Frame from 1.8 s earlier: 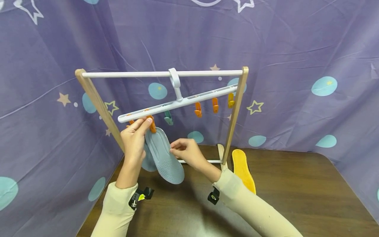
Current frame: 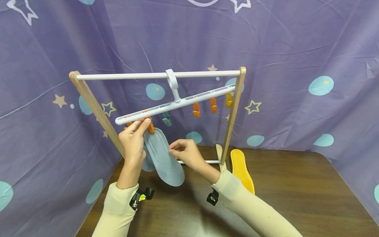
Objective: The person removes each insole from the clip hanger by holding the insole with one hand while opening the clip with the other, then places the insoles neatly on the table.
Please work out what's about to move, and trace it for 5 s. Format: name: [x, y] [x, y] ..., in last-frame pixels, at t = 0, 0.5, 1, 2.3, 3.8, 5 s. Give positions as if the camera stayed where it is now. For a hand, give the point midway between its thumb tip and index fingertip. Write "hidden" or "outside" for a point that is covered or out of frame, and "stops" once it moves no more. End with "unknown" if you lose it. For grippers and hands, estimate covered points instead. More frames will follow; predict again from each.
light blue insole: [164, 158] [164, 158] [165, 158] [165, 160] [171, 160] [195, 157]
right hand: [165, 151] [166, 151] [166, 151] [167, 152] [172, 153] [196, 148]

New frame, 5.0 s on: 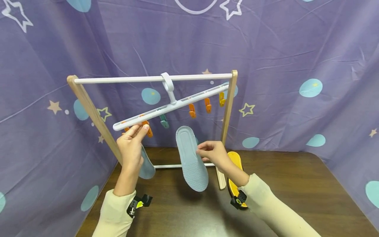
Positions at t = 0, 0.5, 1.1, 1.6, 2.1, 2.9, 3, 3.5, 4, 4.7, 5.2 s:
light blue insole: [191, 159] [203, 159] [219, 160] [235, 160] [244, 159] [244, 165] [243, 166] [240, 171] [239, 173] [238, 175] [238, 177]
right hand: [192, 151] [204, 150] [219, 152] [235, 151] [244, 151] [244, 156] [244, 157] [240, 162] [239, 164] [238, 167] [238, 169]

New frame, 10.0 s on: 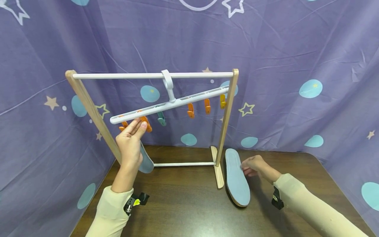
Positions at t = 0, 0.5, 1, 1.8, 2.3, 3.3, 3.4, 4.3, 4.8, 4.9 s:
left hand: [138, 120] [139, 121] [139, 121] [136, 123] [132, 122] [114, 123] [115, 122] [116, 123] stops
right hand: [237, 167] [238, 160] [235, 147] [220, 134] [208, 129] [192, 129] [191, 129] [187, 133] [182, 136] [179, 136]

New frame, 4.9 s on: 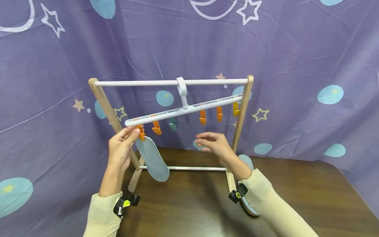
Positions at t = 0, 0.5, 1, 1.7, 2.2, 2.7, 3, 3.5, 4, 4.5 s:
light blue insole: [152, 159] [152, 159] [152, 159] [161, 161] [160, 163] [160, 164] [160, 165] [160, 169] [164, 169] [165, 171]
left hand: [134, 128] [135, 129] [139, 132] [140, 133] [140, 134] [139, 133] [139, 132] stops
right hand: [192, 139] [176, 144] [165, 152] [159, 160] [160, 161] [160, 161] [161, 161] stops

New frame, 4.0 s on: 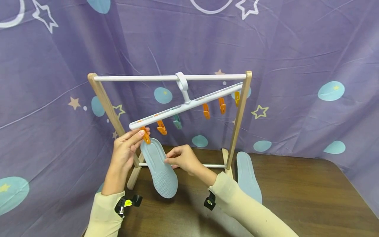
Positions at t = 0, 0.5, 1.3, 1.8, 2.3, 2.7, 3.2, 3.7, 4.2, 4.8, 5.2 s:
light blue insole: [159, 167] [159, 168] [158, 170] [160, 170] [160, 170] [161, 169] [161, 170] [161, 172] [161, 173] [163, 174] [166, 174]

